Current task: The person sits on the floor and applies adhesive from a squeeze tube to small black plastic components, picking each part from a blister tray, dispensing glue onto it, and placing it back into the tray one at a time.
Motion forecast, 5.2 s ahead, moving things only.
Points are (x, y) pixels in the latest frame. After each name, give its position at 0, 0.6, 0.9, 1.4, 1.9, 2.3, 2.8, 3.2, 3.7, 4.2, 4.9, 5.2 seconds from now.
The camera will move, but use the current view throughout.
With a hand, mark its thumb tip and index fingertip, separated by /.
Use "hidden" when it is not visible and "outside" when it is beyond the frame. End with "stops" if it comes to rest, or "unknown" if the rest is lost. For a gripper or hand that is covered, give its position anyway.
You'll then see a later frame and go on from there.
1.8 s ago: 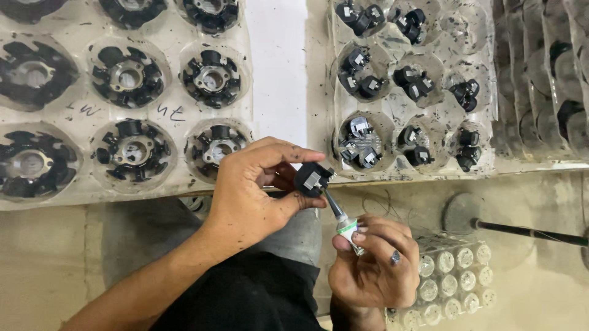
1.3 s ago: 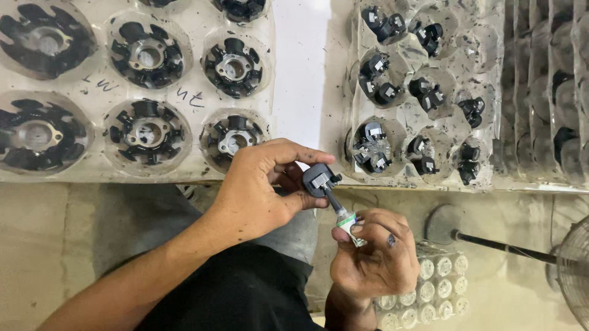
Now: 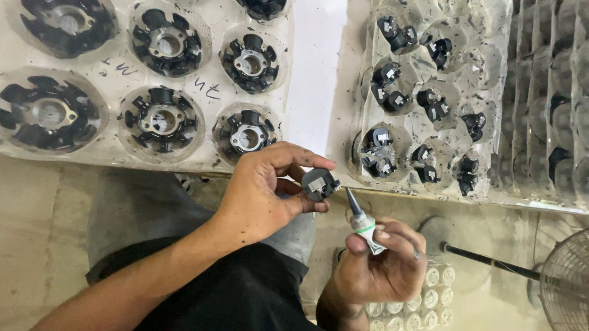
crumpled glue tube: (364, 227) (361, 228) (353, 228) (348, 225) (441, 266) (457, 295) (453, 292) (408, 254) (221, 186) outside outside hidden
small black component with metal tab: (318, 185) (322, 194) (320, 197) (317, 195) (375, 151) (460, 165) (449, 168) (441, 170) stops
left hand: (318, 203)/(328, 170) (317, 212)/(330, 180) (315, 214)/(330, 187) (311, 204)/(332, 190) (374, 172)/(383, 140) (452, 173)/(450, 150) (434, 179)/(432, 152) (399, 191)/(393, 177) (205, 203)/(197, 182) outside outside outside
right hand: (356, 232)/(382, 237) (353, 225)/(372, 238) (342, 225)/(364, 237) (339, 226)/(360, 232) (449, 271)/(458, 279) (465, 299)/(472, 307) (456, 293)/(467, 304) (421, 266)/(426, 260) (228, 198)/(242, 189) (189, 189)/(196, 182) (218, 191)/(225, 185) (231, 208)/(242, 202)

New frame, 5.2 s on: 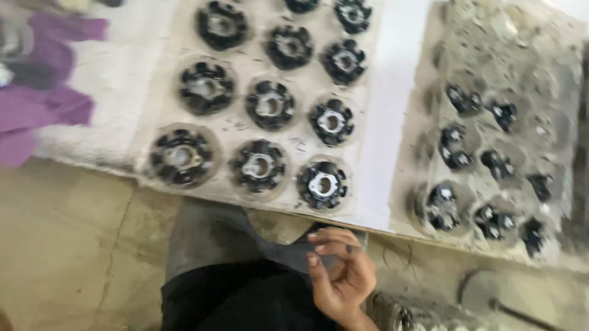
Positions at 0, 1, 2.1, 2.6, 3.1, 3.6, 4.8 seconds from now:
full white and blue glue tube: hidden outside outside outside outside outside (448, 315)
small black component with metal tab: (509, 233) (509, 233) (509, 233) (511, 247) (515, 268) (469, 259) (444, 248)
left hand: (97, 84)/(90, 61) (522, 247)/(533, 230) (499, 232)/(498, 198) (491, 238)/(496, 210) (489, 278)/(517, 253) (450, 267)/(475, 240) (434, 263)/(452, 229)
right hand: (313, 253)/(323, 248) outside outside outside outside outside (463, 327)/outside

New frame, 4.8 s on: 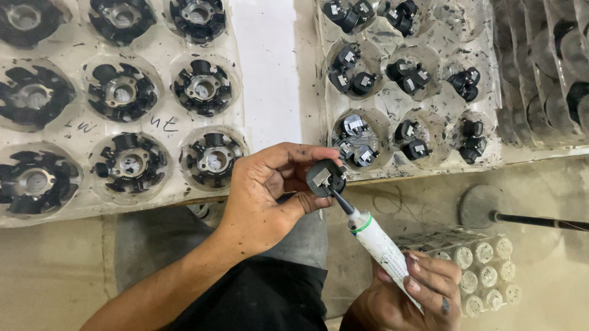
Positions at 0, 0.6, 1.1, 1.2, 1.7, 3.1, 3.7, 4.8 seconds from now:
full white and blue glue tube: (379, 246) (403, 244) (391, 241) (391, 240) (396, 237) (484, 269) (444, 230) (358, 222)
small black component with metal tab: (325, 178) (331, 189) (332, 192) (331, 190) (328, 187) (429, 131) stops
small black component with metal tab: (419, 76) (419, 76) (419, 76) (419, 76) (419, 76) hidden (395, 102) (292, 161)
left hand: (327, 199)/(332, 155) (325, 204)/(339, 169) (324, 203)/(338, 172) (323, 201)/(338, 173) (326, 196)/(339, 170) (416, 88)/(417, 63) (395, 127)/(404, 87) (289, 181)/(293, 140)
right hand: (396, 252)/(415, 282) (418, 265)/(443, 279) (407, 250)/(431, 274) (405, 248)/(430, 272) (419, 253)/(442, 273) (497, 297)/(511, 295) (443, 248)/(468, 259) (372, 228)/(397, 249)

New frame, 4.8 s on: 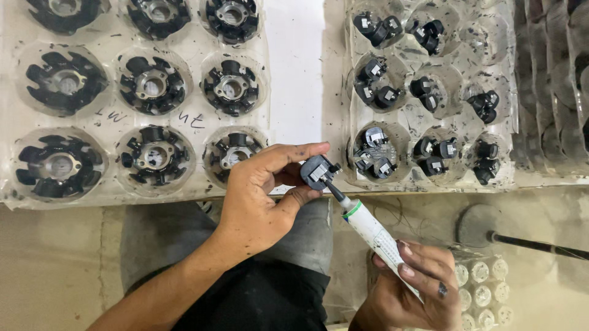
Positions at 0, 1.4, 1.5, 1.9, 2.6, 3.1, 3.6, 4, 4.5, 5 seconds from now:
full white and blue glue tube: (375, 236) (393, 235) (388, 237) (379, 234) (422, 249) (516, 303) (496, 288) (481, 274) (467, 250) (406, 246)
small black component with metal tab: (318, 172) (324, 182) (325, 185) (322, 188) (340, 182) (459, 90) (451, 92) (444, 93) stops
small black component with metal tab: (420, 86) (420, 86) (420, 86) (420, 86) (420, 86) hidden hidden hidden (406, 142) (338, 169)
left hand: (311, 191)/(321, 152) (322, 194)/(332, 167) (321, 195)/(332, 170) (317, 196)/(331, 175) (342, 194)/(349, 162) (454, 105)/(448, 81) (439, 107)/(428, 82) (408, 90)/(415, 77) (392, 158)/(409, 122) (336, 187)/(345, 143)
right hand: (387, 244)/(413, 267) (400, 251)/(433, 273) (399, 249)/(430, 273) (391, 240)/(418, 267) (438, 268)/(467, 289) (526, 327)/outside (502, 307)/(524, 328) (486, 292)/(510, 309) (471, 273)/(486, 268) (417, 255)/(447, 277)

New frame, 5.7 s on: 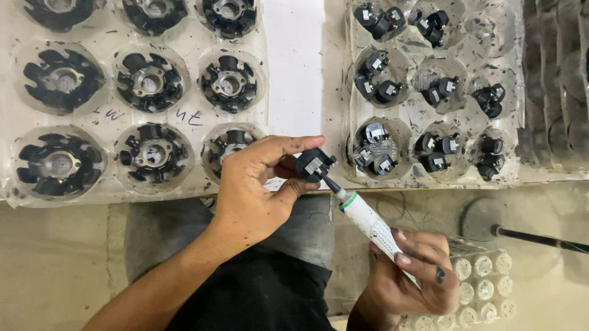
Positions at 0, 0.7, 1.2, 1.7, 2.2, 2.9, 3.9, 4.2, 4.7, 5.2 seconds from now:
full white and blue glue tube: (373, 227) (372, 228) (377, 224) (379, 225) (376, 225) (455, 261) (471, 273) (473, 268) (428, 260) (404, 256)
small black component with metal tab: (313, 165) (310, 164) (312, 167) (317, 177) (314, 179) (435, 67) hidden hidden (430, 70) (430, 70)
small black component with metal tab: (433, 96) (433, 96) (433, 96) (433, 96) (433, 96) (433, 96) (451, 103) (459, 106) (380, 190) (359, 191)
left hand: (306, 184)/(320, 142) (310, 186)/(318, 142) (314, 187)/(317, 149) (314, 191)/(324, 164) (306, 186)/(327, 169) (425, 78)/(439, 57) (428, 107)/(437, 77) (439, 123)/(452, 90) (376, 205)/(386, 168) (347, 205)/(372, 169)
right hand: (389, 230)/(409, 255) (395, 227)/(409, 255) (395, 230)/(421, 255) (391, 227)/(418, 258) (394, 229)/(417, 255) (459, 279)/(486, 302) (476, 290)/(498, 304) (478, 285)/(496, 291) (436, 279)/(464, 299) (415, 265)/(440, 293)

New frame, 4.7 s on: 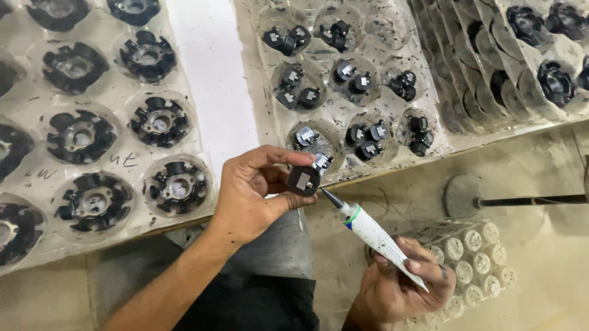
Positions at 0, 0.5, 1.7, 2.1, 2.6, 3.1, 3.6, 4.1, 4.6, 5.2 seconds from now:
full white and blue glue tube: (376, 237) (350, 238) (355, 229) (338, 225) (334, 224) (377, 220) (417, 238) (406, 236) (426, 246) (425, 251)
small black component with metal tab: (304, 180) (283, 184) (274, 181) (279, 187) (272, 187) (278, 155) (304, 130) (325, 111) (342, 96) (342, 96)
left hand: (309, 196)/(307, 159) (280, 202)/(287, 162) (278, 200)/(276, 164) (274, 201)/(281, 172) (262, 193)/(276, 172) (278, 171)/(278, 139) (353, 95)/(347, 74) (354, 106)/(330, 77) (409, 123)/(417, 120) (408, 132)/(420, 125)
right hand: (386, 252)/(416, 265) (361, 244)/(388, 263) (361, 235)/(398, 258) (352, 226)/(385, 246) (344, 224)/(370, 246) (383, 234)/(414, 251) (424, 256)/(453, 274) (406, 249)/(432, 269) (432, 259)/(454, 275) (432, 266)/(453, 276)

